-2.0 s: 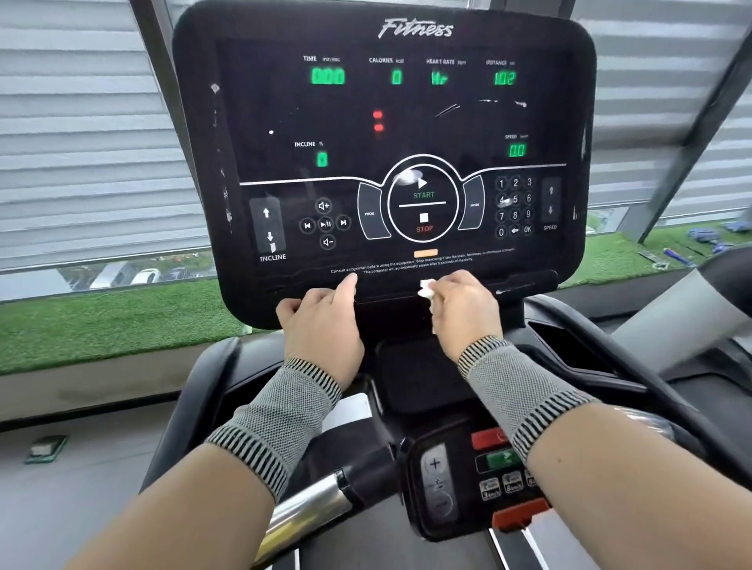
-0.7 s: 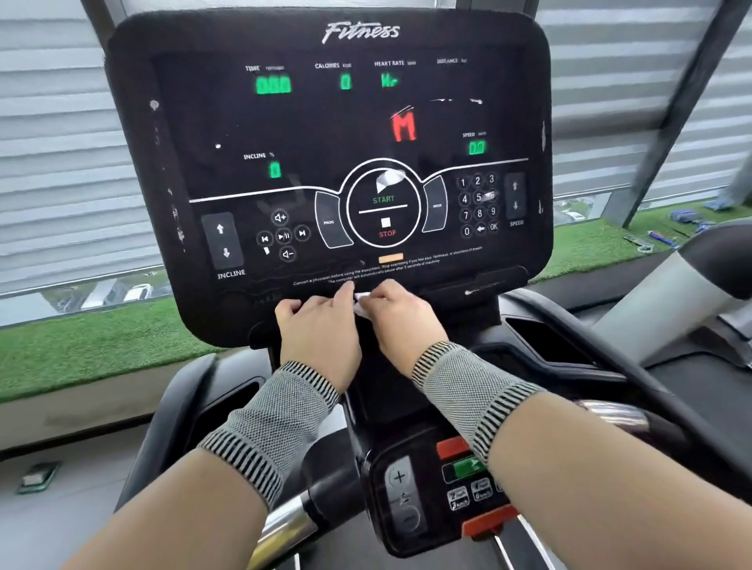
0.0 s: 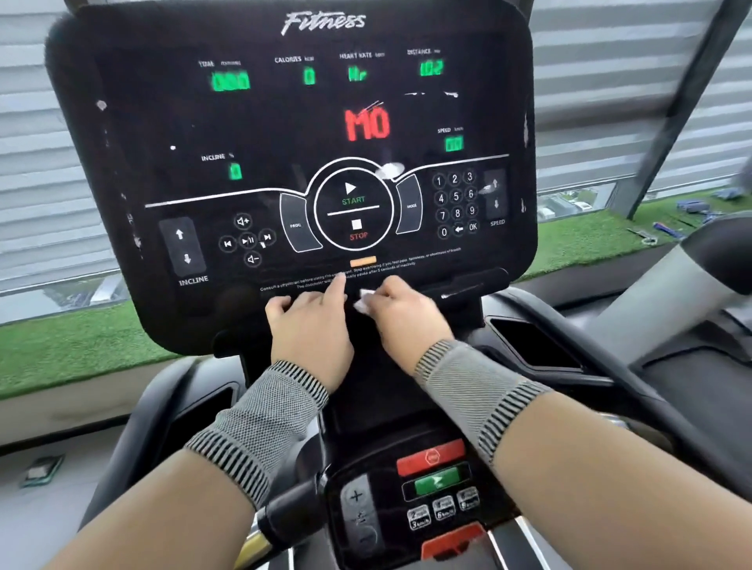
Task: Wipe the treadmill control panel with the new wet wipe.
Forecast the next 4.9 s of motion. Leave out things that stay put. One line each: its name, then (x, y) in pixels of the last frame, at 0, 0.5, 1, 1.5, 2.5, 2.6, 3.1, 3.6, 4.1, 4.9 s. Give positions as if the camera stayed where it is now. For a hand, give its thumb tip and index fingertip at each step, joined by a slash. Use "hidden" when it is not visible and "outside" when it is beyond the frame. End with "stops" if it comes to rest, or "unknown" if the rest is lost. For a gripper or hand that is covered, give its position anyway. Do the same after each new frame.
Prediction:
white wet wipe: (364, 302) (373, 296) (400, 294) (483, 269) (441, 289) (428, 295) (510, 267) (452, 264) (519, 266) (538, 240)
left hand: (332, 317)/(337, 266) (358, 309)/(356, 261) (381, 303)/(379, 249) (417, 302)/(414, 249) (416, 298)/(413, 253) (417, 295)/(412, 252) (412, 301)/(414, 254) (419, 298)/(419, 258) (445, 296)/(449, 252) (444, 294)/(442, 250)
right hand: (368, 306)/(367, 296) (379, 306)/(368, 299) (402, 300)/(404, 299) (494, 268)/(487, 270) (452, 303)/(448, 299) (437, 319)/(436, 311) (526, 246)/(522, 248) (460, 284)/(451, 288) (530, 266)/(520, 263) (551, 245)/(540, 234)

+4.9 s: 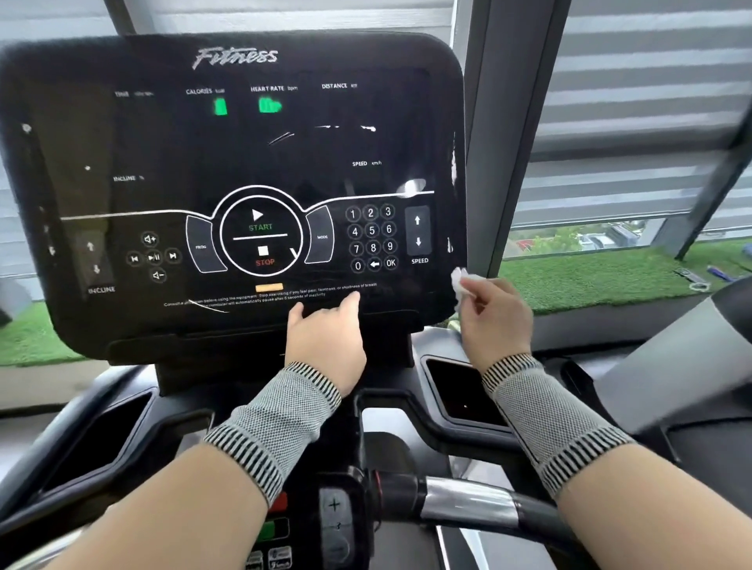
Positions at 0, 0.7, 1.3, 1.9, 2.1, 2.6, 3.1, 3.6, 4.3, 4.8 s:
white wet wipe: (459, 283) (441, 294) (435, 277) (430, 291) (388, 297) (350, 308) (316, 310) (277, 317) (241, 321) (193, 323)
left hand: (341, 330)/(353, 283) (342, 328)/(351, 285) (344, 331)/(355, 290) (343, 329)/(355, 290) (342, 329)/(354, 290) (316, 332)/(330, 300) (289, 340)/(309, 310) (241, 342)/(262, 314) (185, 342)/(212, 312) (140, 344)/(168, 313)
right hand: (469, 291)/(464, 277) (449, 304)/(437, 293) (443, 278)/(434, 275) (441, 291)/(429, 284) (405, 297)/(387, 291) (366, 305)/(350, 307) (326, 308)/(318, 312) (285, 314)/(278, 311) (253, 323)/(249, 319) (199, 325)/(197, 327)

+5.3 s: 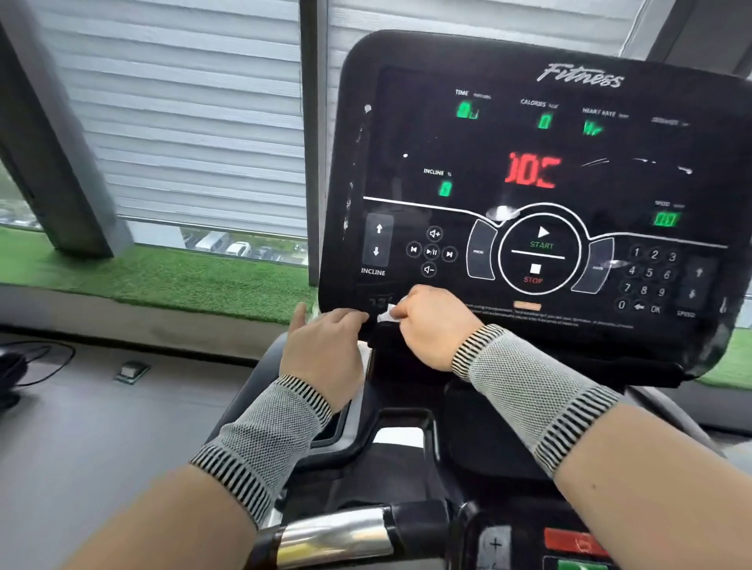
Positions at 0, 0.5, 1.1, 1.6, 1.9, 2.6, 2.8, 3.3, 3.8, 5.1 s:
white wet wipe: (389, 314) (329, 318) (334, 269) (331, 294) (343, 245) (372, 308) (366, 295) (368, 260) (408, 271) (513, 311)
left hand: (350, 334)/(368, 302) (310, 334)/(323, 302) (300, 328)/(303, 281) (308, 322)/(303, 273) (312, 316)/(305, 265) (312, 317)/(309, 264) (323, 317)/(329, 263) (344, 324)/(351, 269) (368, 328)/(378, 274) (483, 350)/(498, 307)
right hand: (407, 314)/(390, 317) (335, 312)/(326, 307) (337, 294)/(328, 280) (341, 324)/(314, 288) (352, 291)/(326, 244) (377, 352)/(371, 330) (368, 325)/(359, 302) (373, 273)/(364, 261) (421, 298)/(402, 262) (525, 323)/(500, 300)

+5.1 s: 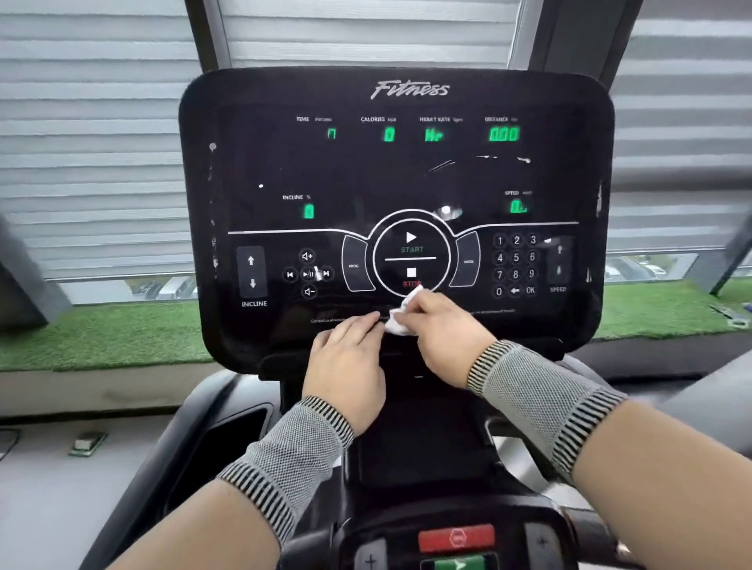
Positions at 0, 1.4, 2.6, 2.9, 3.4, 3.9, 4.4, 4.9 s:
white wet wipe: (401, 317) (544, 313) (558, 311) (563, 314) (592, 301) (616, 280) (593, 276) (601, 276)
left hand: (372, 362)/(384, 316) (514, 335)/(516, 298) (541, 359)/(535, 338) (544, 357)/(540, 342) (540, 361)/(537, 344) (566, 358)/(561, 331) (596, 332)/(575, 310) (592, 327)/(572, 321)
right hand: (411, 326)/(388, 308) (556, 325)/(534, 315) (566, 332)/(552, 327) (571, 342)/(563, 332) (605, 319)/(596, 327) (622, 283)/(617, 279) (589, 289)/(590, 291) (597, 284)/(597, 293)

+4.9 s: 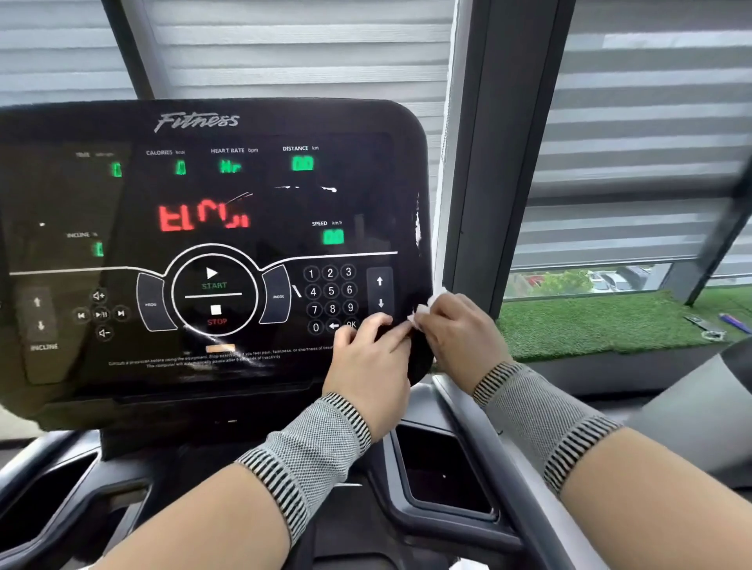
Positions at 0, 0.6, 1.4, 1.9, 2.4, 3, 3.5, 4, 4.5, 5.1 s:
white wet wipe: (425, 308) (423, 318) (416, 287) (416, 231) (420, 246) (415, 217) (414, 226) (413, 233) (415, 230) (451, 185)
left hand: (395, 367)/(399, 356) (400, 366)/(397, 379) (390, 356)/(397, 340) (392, 285)/(392, 265) (396, 276)/(394, 261) (389, 282)/(388, 262) (391, 277)/(390, 263) (386, 278)/(391, 262) (384, 283)/(388, 265) (390, 282)/(400, 242)
right hand: (419, 317)/(424, 326) (421, 329)/(415, 330) (413, 299)/(414, 301) (418, 231)/(417, 237) (422, 247)/(426, 259) (421, 207)/(422, 211) (422, 224)/(423, 230) (418, 227)/(421, 233) (418, 228)/(421, 233) (450, 173)/(454, 167)

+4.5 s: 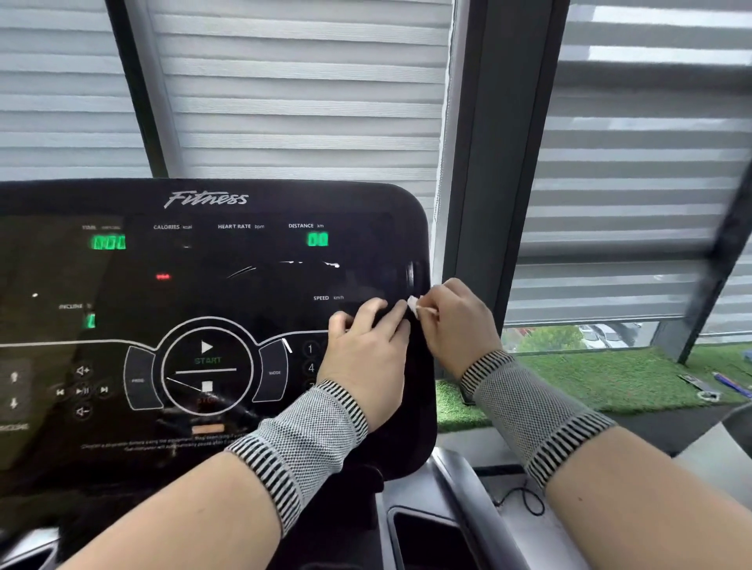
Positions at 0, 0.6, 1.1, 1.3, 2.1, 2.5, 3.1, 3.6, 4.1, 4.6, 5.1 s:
white wet wipe: (416, 306) (452, 263) (419, 305) (417, 252) (387, 284) (338, 267) (321, 266) (347, 272) (298, 264) (302, 265) (251, 268)
left hand: (386, 362)/(389, 339) (391, 359)/(401, 317) (386, 364)/(388, 336) (389, 363)/(397, 319) (347, 351)/(347, 321) (275, 336)/(282, 299) (270, 333)/(288, 287) (272, 335)/(290, 281) (239, 338)/(253, 290) (223, 333)/(239, 294) (224, 338)/(240, 293)
right hand: (419, 304)/(422, 308) (450, 252)/(454, 247) (419, 311)/(417, 308) (420, 256)/(415, 255) (388, 288)/(385, 286) (342, 278)/(338, 269) (321, 273)/(323, 268) (345, 273)/(350, 274) (300, 271)/(297, 263) (310, 275)/(301, 258) (258, 283)/(250, 266)

